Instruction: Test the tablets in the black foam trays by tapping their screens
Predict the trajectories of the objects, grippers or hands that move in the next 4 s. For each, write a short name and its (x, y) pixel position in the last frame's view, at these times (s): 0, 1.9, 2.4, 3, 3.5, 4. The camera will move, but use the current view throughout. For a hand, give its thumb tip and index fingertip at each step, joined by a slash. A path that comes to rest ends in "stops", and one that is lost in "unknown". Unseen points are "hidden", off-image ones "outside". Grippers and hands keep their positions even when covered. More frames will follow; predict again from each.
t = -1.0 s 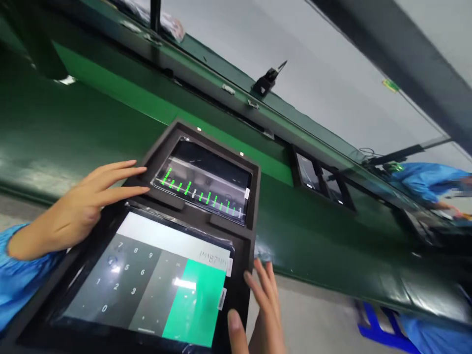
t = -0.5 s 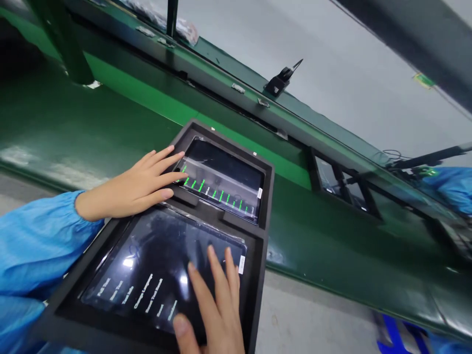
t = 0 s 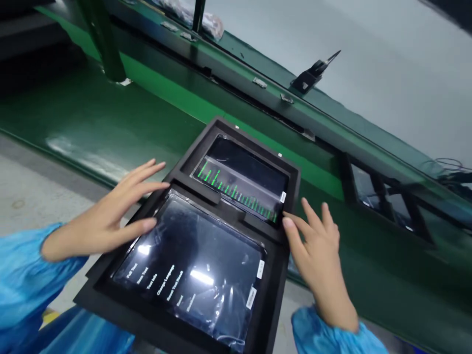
black foam tray with two tablets: (218, 216) hidden hidden (319, 154) (323, 155) (323, 155)
black foam tray with two tablets: hidden (182, 190) (182, 190) (206, 211) (203, 218) (206, 222)

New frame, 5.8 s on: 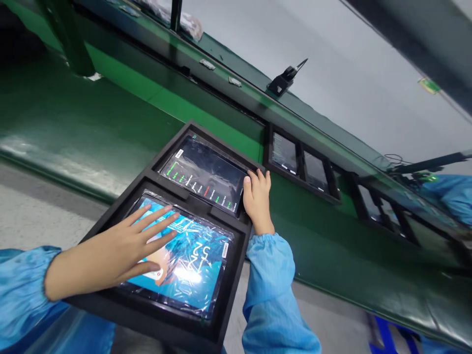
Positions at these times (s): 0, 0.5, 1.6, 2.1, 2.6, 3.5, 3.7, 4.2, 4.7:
black foam tray with two tablets: (188, 211) (182, 213) hidden hidden (199, 168) (229, 106) (224, 110) (250, 138) (250, 138)
black foam tray with two tablets: hidden hidden hidden hidden (192, 200) (192, 200) (192, 200) (189, 215) (188, 218)
left hand: (155, 267)/(175, 241) (139, 220)/(158, 209) unknown
right hand: (248, 177)/(245, 170) (191, 228)/(192, 215) (212, 254)/(213, 238) (279, 227)/(275, 213) (264, 202)/(250, 192) (219, 131)/(222, 132) (212, 132)/(212, 131) (209, 220)/(207, 207) (239, 271)/(232, 253)

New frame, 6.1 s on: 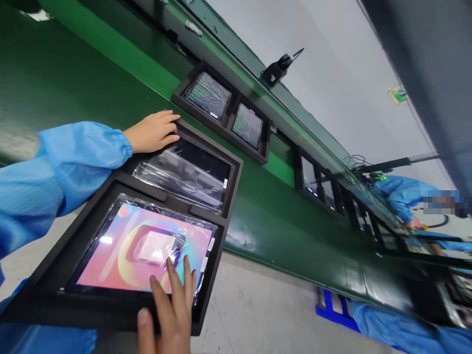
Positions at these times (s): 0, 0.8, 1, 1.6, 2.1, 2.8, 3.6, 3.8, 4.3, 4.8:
left hand: (177, 138)/(177, 137) (172, 131)/(171, 126) (172, 146)/(180, 143) (181, 154)/(185, 151) (121, 200)/(132, 174) (115, 221)/(137, 205) (113, 219)/(134, 205) (113, 218)/(135, 205) (119, 205)/(137, 193) (139, 178)/(147, 153)
right hand: (143, 312)/(146, 278) (197, 309)/(187, 288) (210, 315)/(202, 286) (204, 298)/(198, 277) (182, 273)/(179, 253) (189, 236)/(180, 222) (190, 248)/(181, 238) (179, 255)/(170, 238) (178, 244)/(172, 225) (220, 209)/(219, 197)

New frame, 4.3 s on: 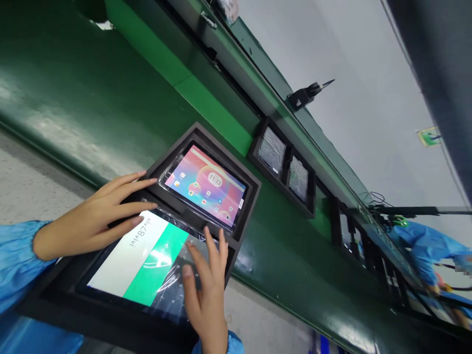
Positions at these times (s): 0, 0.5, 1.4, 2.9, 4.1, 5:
left hand: (140, 213)/(159, 204) (163, 189)/(175, 165) (166, 163)/(169, 150) (185, 171)/(191, 164) (182, 159)/(183, 138) (188, 173)/(184, 136)
right hand: (187, 263)/(184, 241) (234, 233)/(234, 219) (249, 203)/(263, 191) (239, 211)/(264, 193) (243, 222)/(255, 208) (244, 229)/(250, 216)

